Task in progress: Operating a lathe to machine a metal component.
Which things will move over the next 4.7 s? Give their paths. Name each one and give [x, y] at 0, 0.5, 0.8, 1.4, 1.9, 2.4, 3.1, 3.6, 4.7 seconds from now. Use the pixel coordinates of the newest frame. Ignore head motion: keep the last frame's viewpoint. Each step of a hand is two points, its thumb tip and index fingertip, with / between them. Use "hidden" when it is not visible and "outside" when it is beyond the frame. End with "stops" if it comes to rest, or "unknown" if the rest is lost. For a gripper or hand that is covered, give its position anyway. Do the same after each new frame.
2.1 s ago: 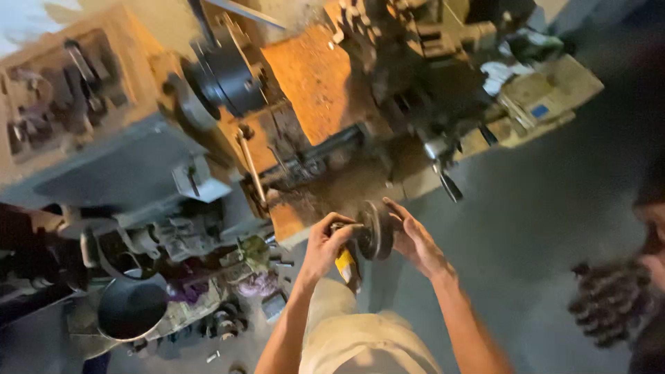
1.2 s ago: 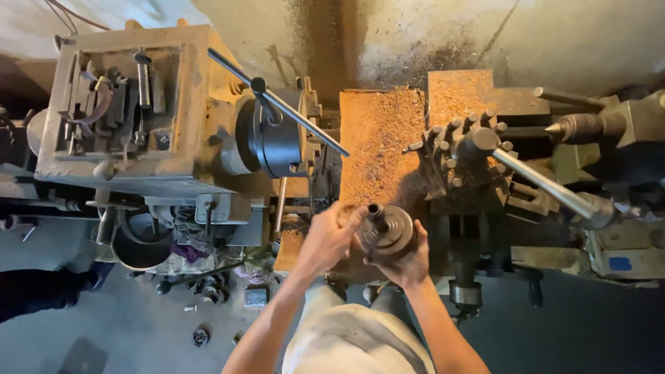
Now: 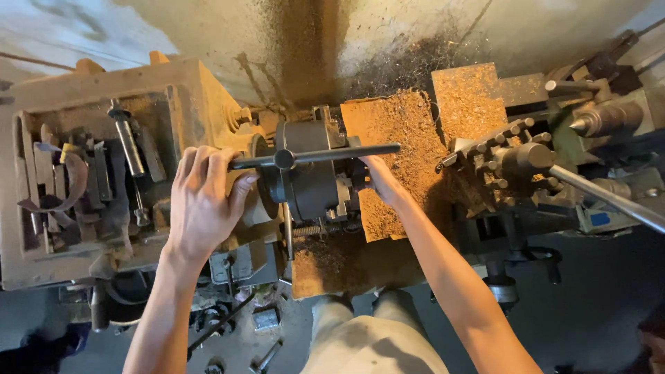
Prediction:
T-handle chuck key: [285, 160] [284, 166] [282, 170] [287, 148] [311, 155] [407, 230] [420, 249] [416, 245] [407, 250]
small black switch lever: [230, 275] [230, 275] [230, 275] [230, 275] [230, 275] [230, 275] [211, 263] [205, 275] [248, 282]
left hand: [253, 174]/[235, 155] [249, 210]/[241, 190] [200, 206]/[215, 195] [300, 65]/[298, 81] [329, 71]/[324, 90] [414, 244]/[413, 226] [215, 261]/[207, 274] [211, 285]/[201, 265] [349, 259]/[345, 269]
right hand: [361, 152]/[350, 159] [357, 164]/[351, 150] [357, 157]/[350, 151] [355, 153]/[348, 150] [285, 196]/[305, 144] [405, 239]/[416, 246] [420, 257]/[416, 253] [421, 255]/[416, 251] [410, 261]/[408, 257]

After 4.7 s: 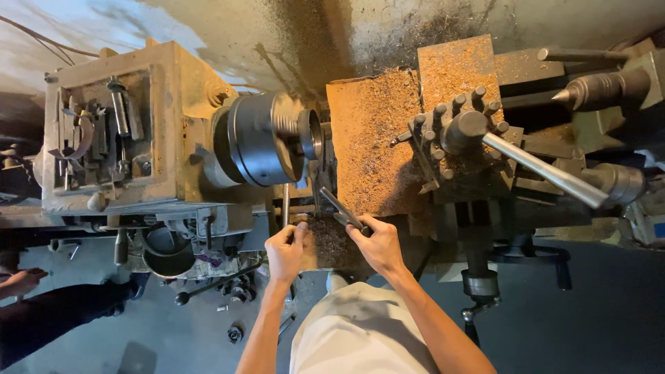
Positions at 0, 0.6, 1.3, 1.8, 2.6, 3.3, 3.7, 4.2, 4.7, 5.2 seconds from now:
T-handle chuck key: [353, 219] [361, 227] [359, 219] [357, 224] [358, 227] [359, 232] [343, 207] [278, 158] [249, 139] [244, 72]
small black switch lever: [208, 231] [198, 227] [199, 233] [194, 231] [204, 231] stops
left hand: [304, 226]/[303, 236] [208, 230]/[201, 239] [212, 234]/[203, 238] [197, 244]/[195, 226] [303, 243]/[301, 235] [299, 246]/[304, 256] [280, 206]/[291, 206] [197, 216]/[198, 202] [209, 177]/[173, 151] [193, 86]/[186, 96]
right hand: [349, 227]/[351, 225] [357, 233]/[357, 232] [350, 233]/[352, 226] [350, 238]/[352, 235] [349, 241]/[350, 236] [351, 241]/[353, 235] [337, 218]/[327, 198] [257, 184]/[257, 176] [226, 166]/[238, 117] [249, 78]/[277, 49]

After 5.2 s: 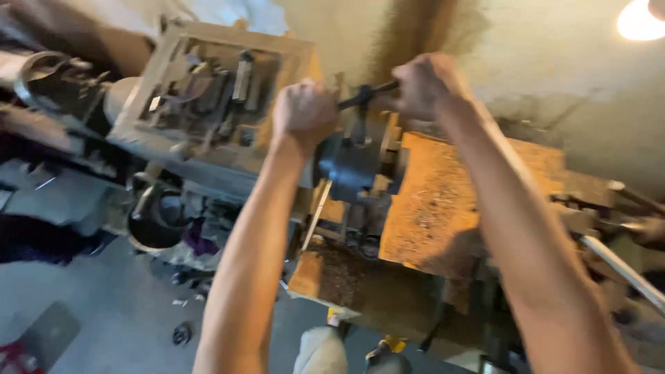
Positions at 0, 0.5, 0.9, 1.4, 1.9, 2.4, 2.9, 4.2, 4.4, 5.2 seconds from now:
T-handle chuck key: [364, 98] [378, 130] [324, 265] [319, 257] [356, 228] [356, 228] [356, 228] hidden hidden hidden
small black switch lever: [264, 223] [264, 223] [264, 223] [264, 223] [268, 219] hidden hidden [317, 219] stops
chrome cross-slide crank handle: outside outside outside outside outside outside [500, 354] [461, 359] [444, 370] [444, 372]
black carriage handwheel: [552, 333] [552, 333] [552, 333] [552, 333] [552, 333] [552, 333] [497, 333] [490, 327] [473, 336] [481, 330]
lathe carriage with tool post: [549, 204] [549, 204] [549, 204] [549, 204] [549, 204] [549, 204] [549, 204] [507, 184] [469, 182] [490, 195]
left hand: [331, 95]/[316, 101] [372, 142]/[360, 134] [331, 274]/[334, 269] [339, 244]/[337, 243] [262, 231]/[254, 238] [378, 295]/[364, 299] [476, 359]/[452, 327] outside/[436, 371] outside outside
right hand: [376, 105]/[406, 90] [371, 143]/[383, 127] [324, 279]/[323, 269] [360, 291]/[361, 286] [377, 281]/[377, 276] [520, 337]/[517, 347] [464, 348]/[465, 353] [453, 341]/[449, 351] [472, 351]/[473, 355] [456, 367]/[450, 370]

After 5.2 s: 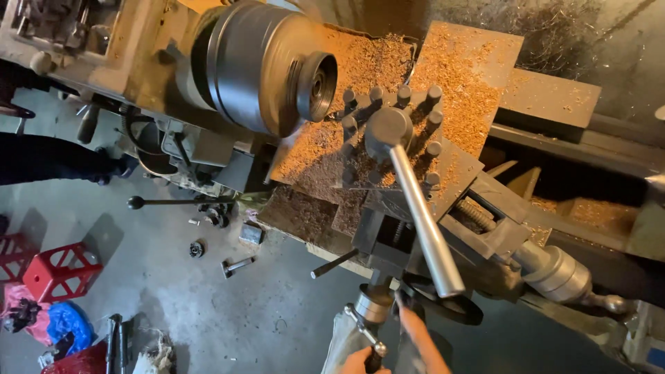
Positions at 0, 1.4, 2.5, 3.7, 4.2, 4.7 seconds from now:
chrome cross-slide crank handle: [365, 329] [353, 315] [354, 312] [354, 309] [346, 306] [347, 299]
black carriage handwheel: [442, 299] [429, 287] [428, 286] [428, 287] [419, 283] [421, 279]
lathe carriage with tool post: [389, 135] [371, 130] [369, 133] [364, 125] [357, 115] [362, 114]
left hand: [385, 370]/[381, 351] [356, 319]/[362, 294] [359, 317]/[356, 290] [359, 313]/[344, 287] [353, 310]/[341, 285] [354, 305]/[325, 269]
right hand: [410, 329]/[406, 330] [449, 291]/[457, 302] [432, 296]/[461, 305] [455, 289]/[451, 289] [449, 288]/[447, 287] [440, 298]/[448, 293]

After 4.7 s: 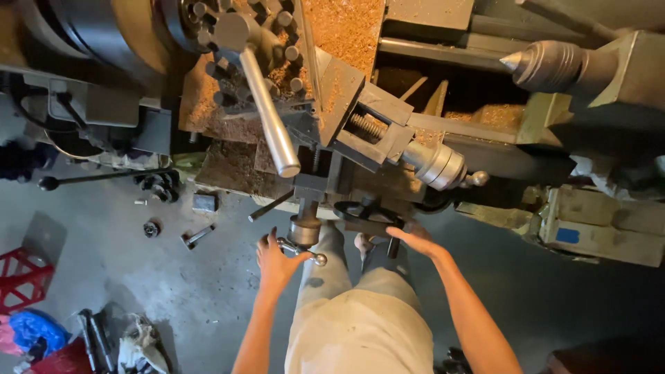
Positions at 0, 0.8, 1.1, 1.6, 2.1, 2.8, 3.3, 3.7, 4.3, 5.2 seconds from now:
lathe carriage with tool post: [241, 39] [270, 44] [271, 42] [268, 38] [273, 41] [275, 39] [281, 46] [278, 43] [278, 38] [285, 44]
left hand: [307, 255]/[272, 226] [369, 213]/[367, 219] [362, 211]/[365, 216] [372, 214]/[365, 218] [357, 208]/[361, 215] [361, 208]/[357, 211] [374, 216]/[358, 220] [365, 213]/[368, 217] [364, 209]/[367, 216] [354, 205]/[359, 210]
right hand: [390, 231]/[398, 226] [376, 228]/[397, 228] [388, 230]/[395, 219] [375, 223]/[387, 219] [392, 229]/[400, 221] [392, 230]/[398, 221] [375, 229]/[393, 228] [380, 231]/[392, 221] [380, 227]/[390, 220] [389, 227]/[396, 213]

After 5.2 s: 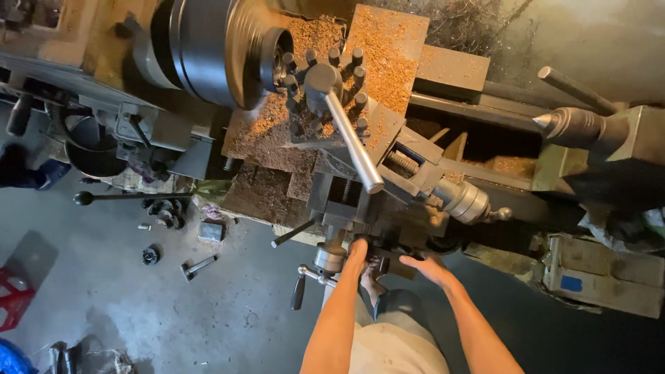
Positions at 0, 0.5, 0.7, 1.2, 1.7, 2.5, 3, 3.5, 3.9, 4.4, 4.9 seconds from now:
black carriage handwheel: [391, 248] [387, 243] stops
lathe carriage with tool post: [322, 86] [329, 78] [332, 77] [328, 76] [333, 78] [333, 78] [333, 76] [329, 76] stops
left hand: [367, 236]/[370, 242] [377, 241]/[380, 255] [381, 245]/[380, 257] [385, 255]/[381, 260] [375, 255]/[374, 254] [322, 262]/[300, 251] [321, 261]/[310, 257] [331, 267]/[316, 258] [331, 268]/[315, 259] [338, 279]/[327, 262] [337, 279]/[323, 264]
right hand: [401, 259]/[405, 248] [395, 253]/[402, 252] [393, 253]/[403, 253] [385, 249]/[410, 261] [382, 251]/[407, 261] [376, 249]/[400, 258] [373, 247]/[398, 253] [372, 245]/[394, 246] stops

